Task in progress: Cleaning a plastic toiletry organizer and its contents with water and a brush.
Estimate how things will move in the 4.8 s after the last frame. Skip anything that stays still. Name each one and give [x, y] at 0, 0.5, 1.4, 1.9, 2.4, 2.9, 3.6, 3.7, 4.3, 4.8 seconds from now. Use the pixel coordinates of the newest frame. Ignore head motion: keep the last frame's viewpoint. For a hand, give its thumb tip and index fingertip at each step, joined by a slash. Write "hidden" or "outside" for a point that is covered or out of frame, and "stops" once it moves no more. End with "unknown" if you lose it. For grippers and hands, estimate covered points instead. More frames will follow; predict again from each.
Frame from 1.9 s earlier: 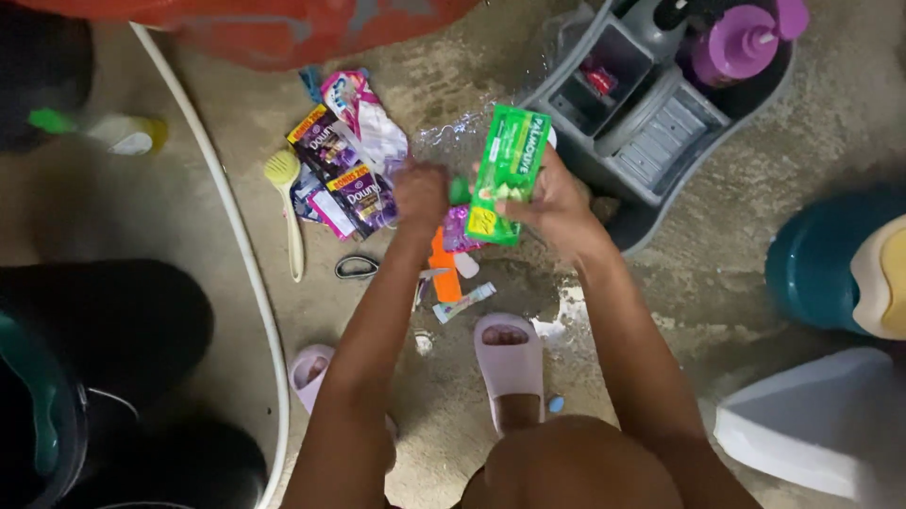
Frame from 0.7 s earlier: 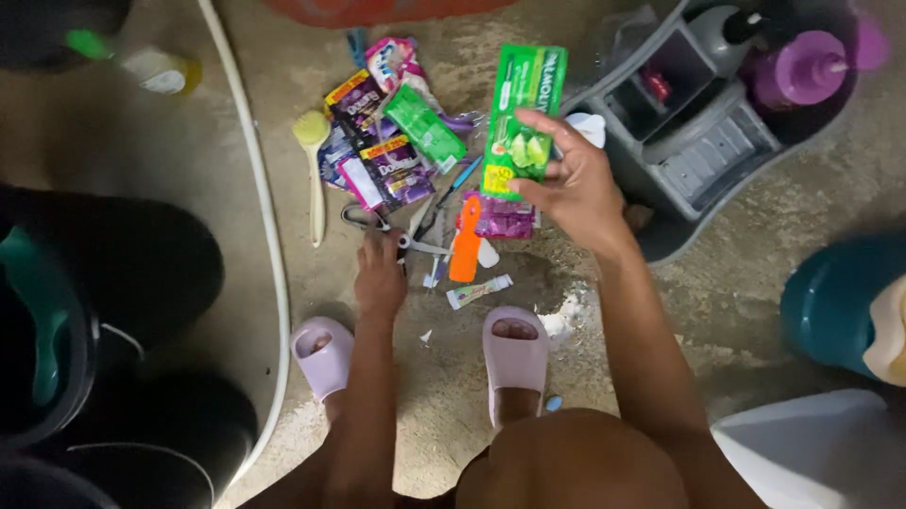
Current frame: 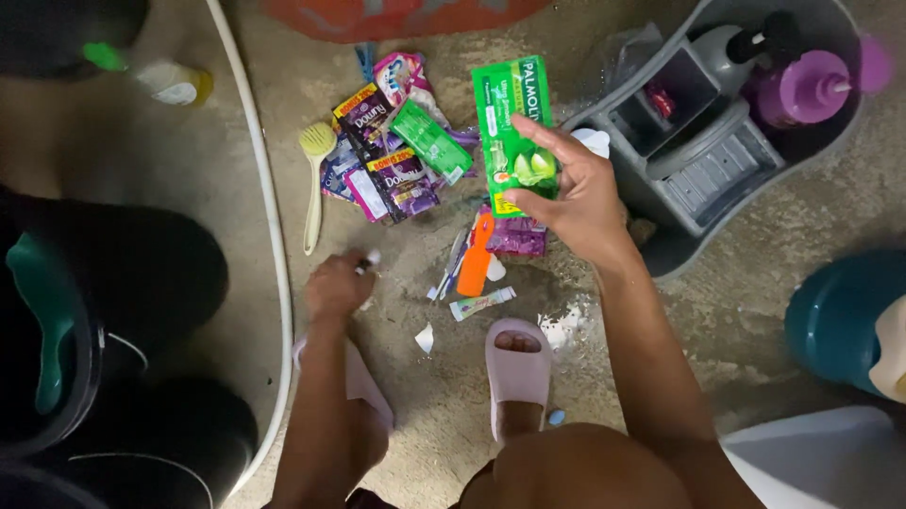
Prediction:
green Palmolive sachet: [515, 134] [508, 126] [495, 152] [494, 169] [508, 191] [631, 178] [700, 85] [693, 87] [684, 97] [669, 107]
green Palmolive sachet: [430, 140] [430, 140] [430, 140] [430, 140] [430, 140] [430, 140] [488, 105] [514, 85] [575, 87] [545, 136]
black-handled scissors: [364, 264] [393, 219] [437, 213] [455, 218] [474, 203] [494, 192] stops
left hand: [365, 276]/[359, 258] [387, 268]/[403, 198] [401, 236]/[442, 194] [419, 252]/[454, 210] [450, 253]/[472, 223] [430, 160]/[437, 151] [497, 93]/[493, 86] [529, 74]/[528, 75] [596, 45]/[597, 56] [544, 104]/[544, 107]
right hand: [510, 194]/[518, 120] [504, 192]/[510, 114] [502, 208]/[491, 136] [503, 220]/[488, 156] [505, 241]/[495, 166] [616, 217]/[614, 171] [697, 117]/[709, 111] [691, 124]/[704, 116] [687, 126]/[705, 126] [630, 144]/[661, 92]

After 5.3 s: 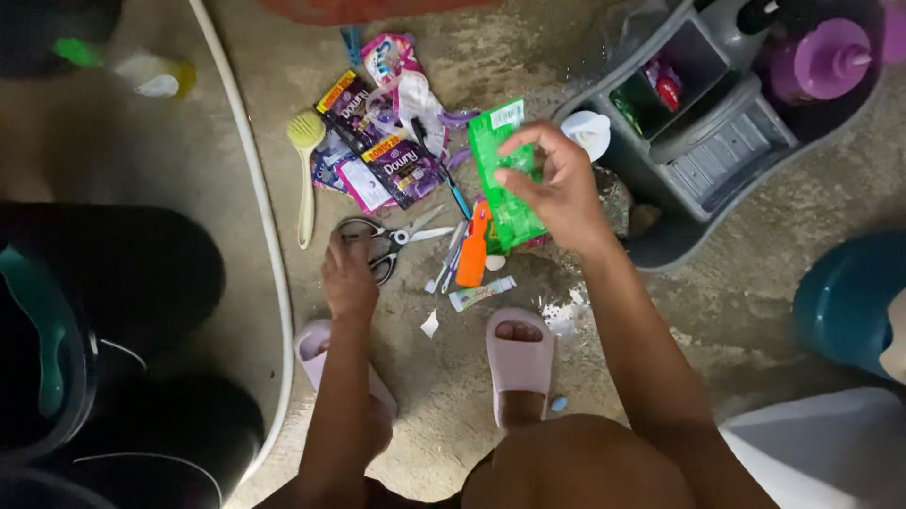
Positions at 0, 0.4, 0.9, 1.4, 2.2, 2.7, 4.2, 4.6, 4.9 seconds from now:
green Palmolive sachet: [507, 175] [500, 183] [500, 195] [501, 191] [522, 225] [650, 98] [636, 115] stops
black-handled scissors: [389, 240] [378, 278] [398, 223] [419, 213] [426, 209] [428, 240] [427, 264] stops
black Downy sachet strip: [377, 139] [377, 139] [377, 139] [377, 139] [377, 139] [377, 139] [395, 181] [453, 199] [472, 170]
small green sachet scrap: hidden hidden hidden hidden [488, 136] [527, 159] stops
left hand: [363, 270]/[364, 229] [356, 303]/[366, 251] [368, 251]/[406, 187] [381, 232]/[428, 186] [397, 239]/[426, 195] [394, 242]/[397, 222] [393, 185]/[383, 178] [441, 213]/[451, 179] [426, 200]/[438, 181]
right hand: [498, 178]/[504, 154] [493, 185]/[486, 140] [493, 203]/[486, 136] [496, 205]/[489, 134] [503, 211]/[496, 131] [685, 88]/[716, 76] [464, 248]/[462, 232] [479, 173]/[484, 158] [488, 213]/[493, 191]

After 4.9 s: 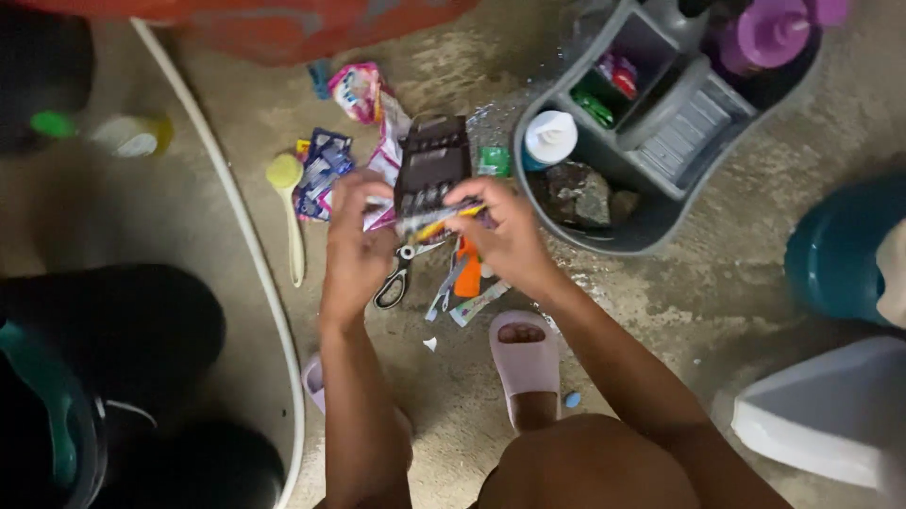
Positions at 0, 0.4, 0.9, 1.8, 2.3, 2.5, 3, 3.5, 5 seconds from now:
black Downy sachet strip: [433, 184] [504, 217] [565, 204] [546, 159] [519, 129] [518, 132] [523, 147] [489, 142] [513, 170]
gray bottle with black pump: [679, 14] [679, 14] [679, 14] outside outside [833, 26] [692, 180] [737, 133] [737, 133]
gray plastic toiletry organizer: [665, 106] [665, 106] [665, 106] [665, 106] [665, 106] [665, 106] [665, 106] [663, 104] [633, 141]
left hand: [391, 218]/[398, 198] [455, 219]/[469, 195] [514, 192]/[526, 183] [546, 186]/[538, 162] [523, 159]/[510, 137] [522, 153]/[508, 124] [522, 166]/[512, 139] [500, 162]/[483, 144] [499, 151]/[522, 143]
right hand: [450, 223]/[452, 201] [507, 235]/[537, 192] [571, 185]/[622, 135] outside outside [863, 68]/outside [675, 211]/[690, 166] [527, 187]/[553, 156] [533, 167]/[524, 148]

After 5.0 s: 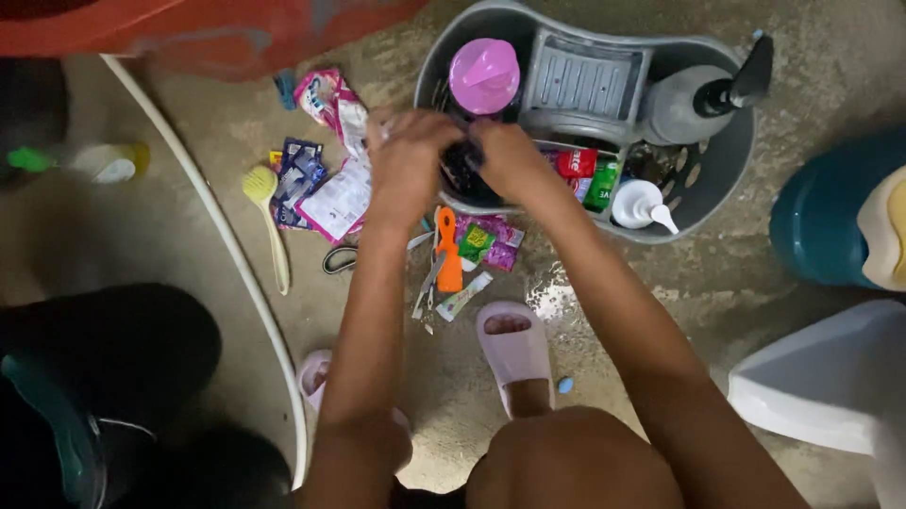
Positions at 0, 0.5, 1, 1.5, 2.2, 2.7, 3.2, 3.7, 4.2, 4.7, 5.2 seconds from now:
black Downy sachet strip: [460, 163] [462, 169] [457, 170] [468, 141] stops
purple-pink sachet: [494, 242] [494, 242] [494, 242] [494, 242] [480, 228] [462, 221] [382, 210] [372, 201] stops
green and yellow sachet scrap: [476, 243] [476, 243] [476, 243] [476, 243] [446, 245] [421, 263] [402, 277] stops
white and pink conditioner sachet: hidden hidden hidden hidden hidden [469, 273] [469, 273] [469, 204] [446, 237] [406, 231] [392, 221]
dark blue Clear sachet: [293, 198] [293, 198] [293, 198] [293, 198] [293, 198] [293, 198] [293, 198] [293, 198] [293, 198] [293, 198] [293, 173]
left hand: [441, 145]/[464, 135] [363, 226]/[347, 203] [350, 226]/[317, 186] [443, 223]/[451, 213] [446, 226]/[454, 210] [432, 232]/[431, 214] [368, 220]/[354, 199] [443, 194]/[446, 194] [434, 248]/[428, 232] [370, 225]/[379, 232] [294, 188]/[268, 175]
right hand: [487, 155]/[476, 135] [439, 124]/[440, 126] [450, 139]/[458, 130] [530, 148]/[505, 137] [478, 254]/[472, 227] [468, 234]/[464, 235] [522, 208]/[502, 197] [518, 241]/[516, 226] [454, 251]/[452, 233] [456, 250]/[450, 226] [438, 251]/[429, 240]

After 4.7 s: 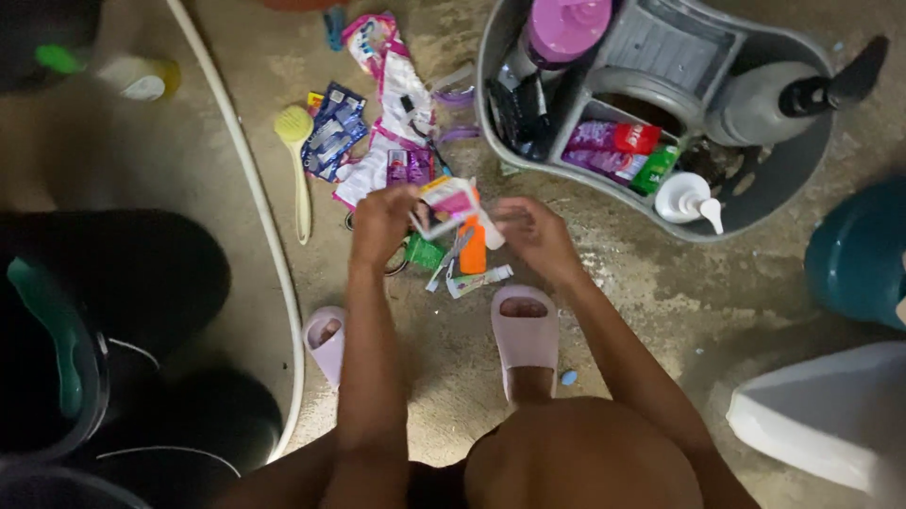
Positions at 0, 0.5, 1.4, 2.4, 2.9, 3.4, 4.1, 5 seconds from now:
gray plastic toiletry organizer: [647, 93] [647, 93] [647, 93] [647, 93] [647, 93] [672, 100] [692, 107] [751, 30]
white and pink conditioner sachet: [444, 206] [431, 189] stops
dark blue Clear sachet: [328, 146] [341, 129] [364, 99] [624, 135] [626, 147] stops
dark blue Clear sachet: [344, 105] [349, 112] [604, 206] [650, 150] [607, 146] [605, 130] stops
pink Downy sachet: [316, 100] [316, 100] [316, 100] [316, 100] [334, 130] [413, 66] [566, 77] outside
left hand: [417, 192]/[423, 202] [340, 144]/[317, 126] [380, 114]/[358, 107] [619, 174]/[624, 148] [337, 150]/[296, 118] [414, 80]/[371, 53] [578, 120]/[552, 97] outside/[568, 12]
right hand: [502, 231]/[499, 206] [483, 229]/[474, 217] [602, 214]/[619, 209] [627, 178]/[649, 143] [602, 166]/[608, 129] [526, 120]/[555, 105] [505, 170]/[515, 143] [555, 148]/[571, 109]

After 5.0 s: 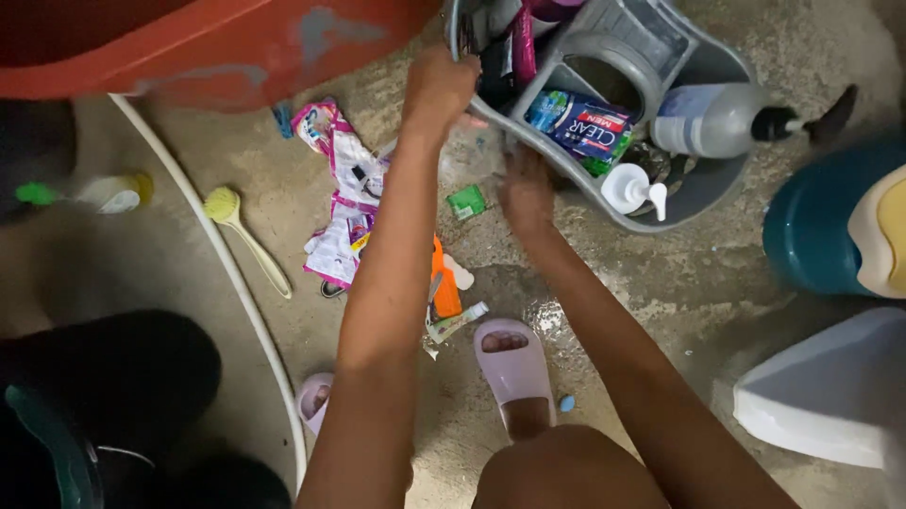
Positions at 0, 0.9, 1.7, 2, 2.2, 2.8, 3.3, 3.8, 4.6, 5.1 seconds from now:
gray plastic toiletry organizer: [609, 78] [535, 132] stops
purple-pink sachet: [373, 232] [373, 232] [345, 279] [412, 227] [462, 236] [510, 214] stops
green and yellow sachet scrap: [406, 311] [406, 311] [406, 311] [406, 311] [406, 311] [481, 286] [502, 255] stops
white and pink conditioner sachet: [361, 238] [361, 238] [324, 276] [410, 258] [430, 237] [490, 248] stops
clear plastic bag: [484, 151] [374, 305] [119, 453] [76, 500] [273, 364] [437, 334] [494, 305] [490, 312] [404, 344] [404, 344]
small toothpaste tube: [457, 322] [457, 322] [457, 322] [457, 322] [457, 322] [457, 322] [454, 300] [485, 136] [485, 148] [485, 148]
orange comb: [443, 281] [443, 281] [443, 281] [443, 281] [443, 281] [443, 281] [443, 281] [443, 281] [425, 271] [513, 155]
left hand: [475, 56]/[470, 72] [330, 228]/[328, 206] [295, 280]/[290, 263] [365, 270]/[363, 247] [400, 252]/[397, 210] [442, 293]/[461, 281] [450, 328]/[462, 313] [476, 137]/[474, 103] [412, 264]/[408, 256] [387, 210]/[382, 197]
right hand: [504, 186]/[510, 148] [480, 264]/[465, 265] [412, 299]/[390, 210] [402, 340]/[398, 233] [468, 305]/[478, 226] [510, 340]/[530, 271] [532, 317]/[543, 247] [512, 242]/[518, 216] [419, 274]/[427, 267] [512, 163]/[530, 155]

